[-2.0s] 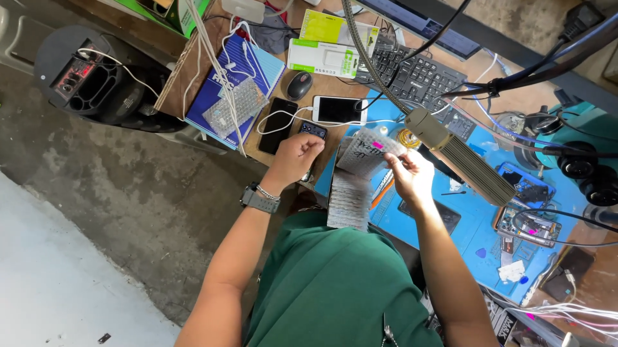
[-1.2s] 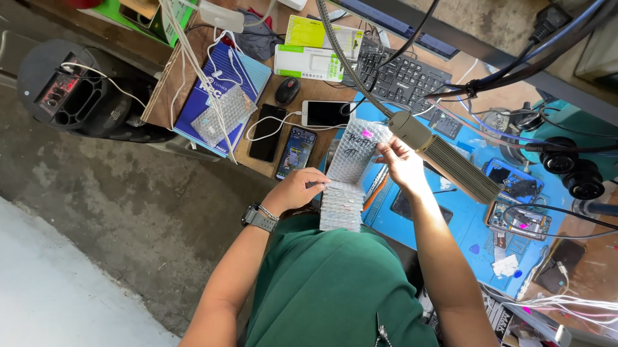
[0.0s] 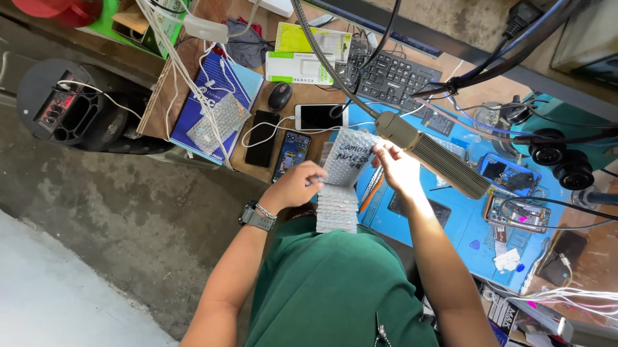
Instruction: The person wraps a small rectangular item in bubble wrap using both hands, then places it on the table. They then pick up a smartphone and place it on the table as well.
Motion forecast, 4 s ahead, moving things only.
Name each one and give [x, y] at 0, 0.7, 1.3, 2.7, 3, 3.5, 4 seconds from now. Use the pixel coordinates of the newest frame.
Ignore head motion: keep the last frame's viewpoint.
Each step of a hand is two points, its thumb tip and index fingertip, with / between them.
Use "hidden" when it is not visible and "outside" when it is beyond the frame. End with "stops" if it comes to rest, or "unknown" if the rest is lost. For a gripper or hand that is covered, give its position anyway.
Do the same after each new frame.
bubble-wrapped screen marked Camon Note: [349, 157] [345, 165] [343, 165] [291, 171] [290, 172] [291, 172] [296, 176]
left hand: [320, 185]/[325, 178] [322, 183]/[324, 190] [326, 186]/[324, 193] [267, 182]/[329, 153] [262, 175]/[332, 158] [266, 176]/[334, 155] [271, 182]/[339, 163]
right hand: [374, 147]/[372, 156] [371, 156]/[365, 162] [366, 158]/[365, 165] [371, 176]/[364, 171] [365, 176]/[361, 172] [362, 179]/[357, 176] [361, 181]/[357, 178]

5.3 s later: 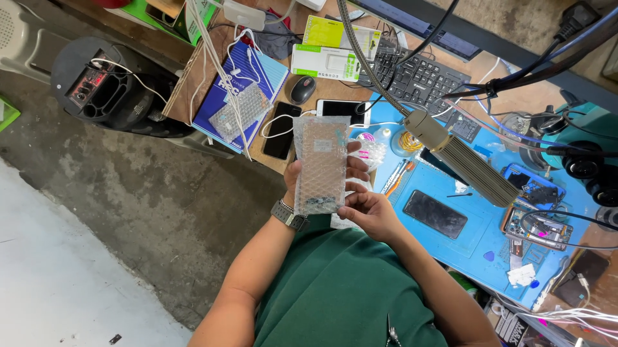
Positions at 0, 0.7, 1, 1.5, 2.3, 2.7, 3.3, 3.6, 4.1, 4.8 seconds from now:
bubble-wrapped screen marked Camon Note: [321, 165] [363, 161] [380, 153] [360, 173] hidden hidden hidden hidden hidden hidden
left hand: [292, 165]/[360, 143] [351, 151]/[351, 133] [342, 175]/[342, 167] [339, 179]/[343, 184] [341, 197]/[343, 191] [342, 187]/[344, 186] [343, 184]/[341, 190] [343, 181]/[341, 189] [345, 153]/[342, 157] [340, 195]/[341, 198]
right hand: [339, 213]/[340, 210] [364, 178]/[364, 172] [385, 169]/[388, 172] [372, 178]/[374, 169] [391, 146]/[390, 157] [389, 158]/[386, 165] [390, 162]/[386, 166] [389, 163]/[386, 164] [379, 162]/[379, 158] [390, 146]/[389, 150]

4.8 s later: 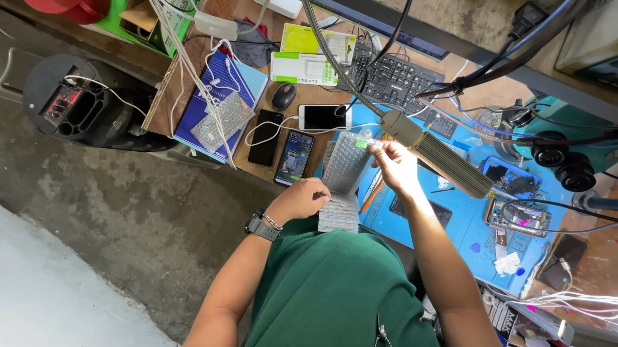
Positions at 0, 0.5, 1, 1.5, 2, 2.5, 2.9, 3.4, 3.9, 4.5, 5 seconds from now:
bubble-wrapped screen with green sticker: [347, 163] [348, 164] [319, 180] [314, 179] [350, 180] [343, 182] hidden hidden hidden hidden hidden
bubble-wrapped screen marked Reno 8: hidden hidden hidden hidden hidden hidden [348, 187] [347, 166] [348, 167] hidden hidden
left hand: [326, 198]/[327, 200] [330, 193]/[324, 194] [332, 199]/[343, 152] [285, 181]/[341, 155] [325, 203]/[323, 199] [325, 197]/[327, 199] [332, 182]/[334, 187] [327, 207]/[329, 201] [325, 207]/[330, 201] [326, 170]/[327, 170] [322, 205]/[324, 198]
right hand: [371, 146]/[370, 150] [375, 147]/[372, 154] [361, 191]/[358, 184] [372, 186]/[362, 181] [358, 181]/[356, 176] [356, 188]/[355, 178] [355, 190]/[357, 183] [372, 152]/[370, 158] [378, 155]/[372, 159] [359, 182]/[355, 170] [374, 152]/[367, 172]

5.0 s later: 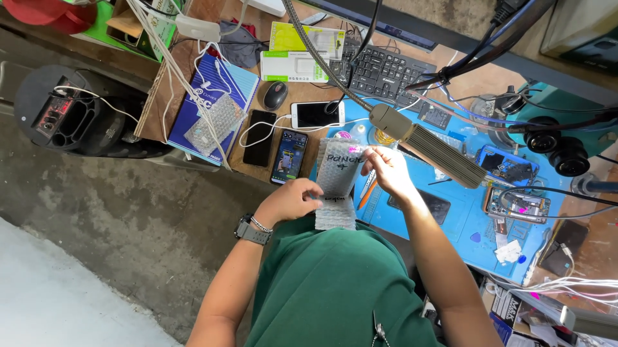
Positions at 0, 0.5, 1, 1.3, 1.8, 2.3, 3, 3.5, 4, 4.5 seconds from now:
left hand: [318, 203]/[319, 196] [316, 206]/[318, 205] [317, 198]/[321, 200] [321, 179]/[321, 183] [317, 211]/[321, 205] [321, 208]/[322, 208] [322, 171]/[317, 170] [321, 208]/[324, 210] [322, 174]/[321, 177] [319, 216]/[320, 211]
right hand: [367, 148]/[361, 168] [353, 202]/[351, 202] [358, 186]/[357, 187] [354, 190]/[352, 173] [357, 158]/[354, 160] [360, 159]/[357, 161] [362, 160]/[360, 161] [363, 163]/[359, 165] [353, 183]/[351, 179] [361, 157]/[358, 161]

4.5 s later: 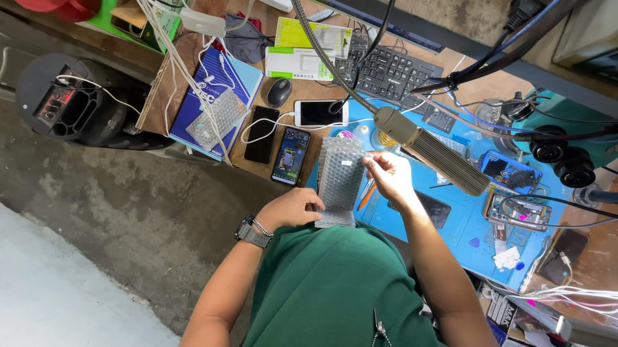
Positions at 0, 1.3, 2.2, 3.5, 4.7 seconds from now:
right hand: [365, 158]/[362, 162] [365, 185]/[364, 186] [366, 167]/[363, 171] [366, 180]/[363, 177] [372, 168]/[370, 172]

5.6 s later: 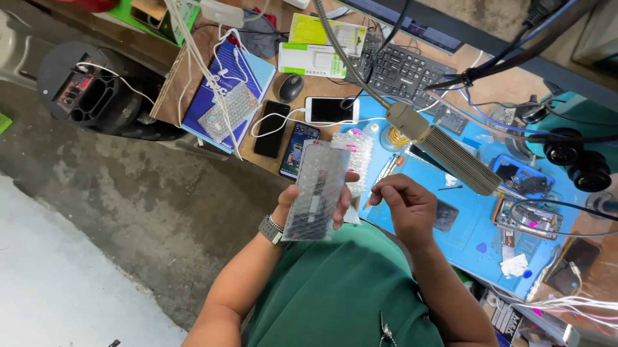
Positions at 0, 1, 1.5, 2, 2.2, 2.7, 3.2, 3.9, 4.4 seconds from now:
clear bubble-wrap pouch: [229, 112] [229, 112] [229, 112] [229, 112] [229, 112] [229, 112] [229, 112] [240, 117] [243, 121]
bubble-wrapped screen marked 10C: [316, 193] [350, 189] hidden hidden hidden hidden hidden hidden hidden
bubble-wrapped screen with two pink stickers: hidden [339, 214] [335, 194] [337, 196] [340, 207] hidden hidden hidden hidden
left hand: [291, 192]/[356, 178] [327, 220]/[332, 207] [317, 178]/[322, 179] [317, 192]/[324, 191] [326, 208]/[332, 206] [292, 188]/[289, 183] [218, 128]/[208, 120] [238, 138]/[235, 103] [220, 115]/[210, 87]
right hand: [385, 186]/[375, 190] [365, 192]/[364, 187] [353, 194]/[359, 190] [358, 196]/[364, 187] [358, 196]/[364, 186] [360, 200]/[365, 184] [290, 224]/[292, 208] [267, 142]/[270, 135] [257, 127]/[259, 127]

